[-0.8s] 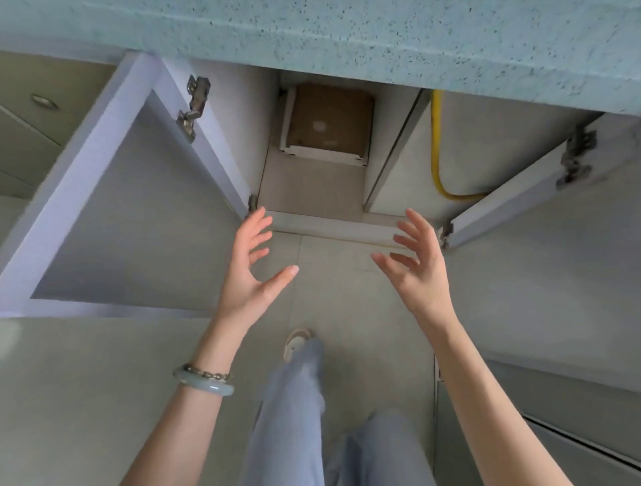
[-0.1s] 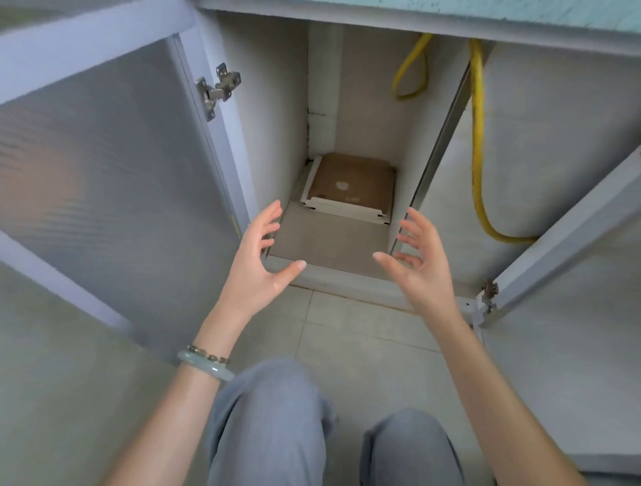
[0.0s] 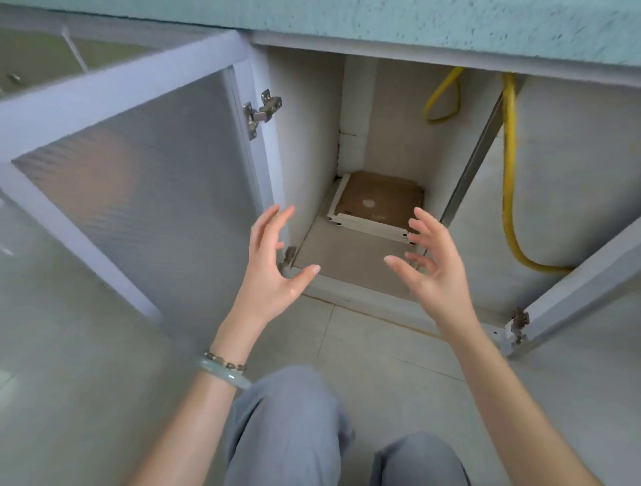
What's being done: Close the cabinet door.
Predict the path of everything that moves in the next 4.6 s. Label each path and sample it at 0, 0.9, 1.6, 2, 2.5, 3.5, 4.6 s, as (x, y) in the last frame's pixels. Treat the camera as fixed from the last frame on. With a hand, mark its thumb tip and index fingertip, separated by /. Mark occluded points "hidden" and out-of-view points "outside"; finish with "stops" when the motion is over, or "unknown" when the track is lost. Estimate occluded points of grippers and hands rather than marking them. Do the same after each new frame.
olive-green cabinet door with silver trim: (145, 195) (145, 195) (240, 247) (305, 216) (328, 212) (328, 194) (327, 188)
left hand: (317, 268)/(294, 210) (92, 228)/(2, 203) (250, 294)/(164, 240) (361, 269)/(340, 203) (405, 218)/(405, 169) (430, 194)/(423, 151) outside
right hand: (388, 257)/(415, 210) outside (146, 202)/(128, 158) (363, 159)/(366, 138) (462, 102)/(459, 73) (481, 115)/(488, 55) outside

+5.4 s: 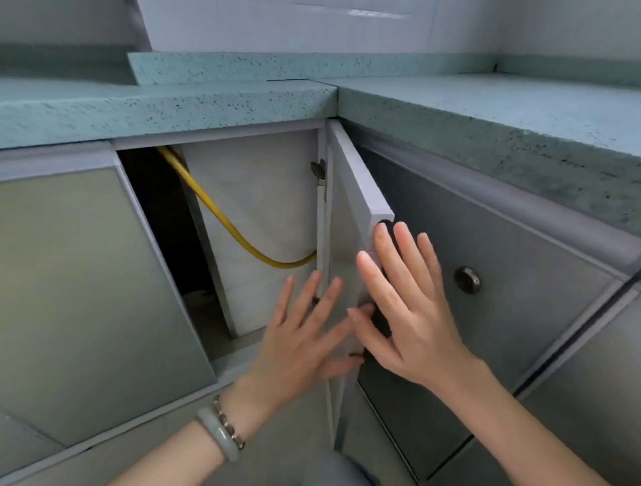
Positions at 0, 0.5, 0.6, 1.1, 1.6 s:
gray-green cabinet door with silver trim: (347, 276) (258, 272) (256, 264) (255, 246) (247, 247)
left hand: (365, 345)/(362, 295) (208, 302)/(169, 253) (197, 295)/(158, 247) (172, 265)/(135, 215) (169, 255)/(137, 208)
right hand: (352, 293)/(358, 237) (204, 238)/(190, 180) (195, 234)/(176, 179) (196, 215)/(161, 160) (190, 209)/(163, 155)

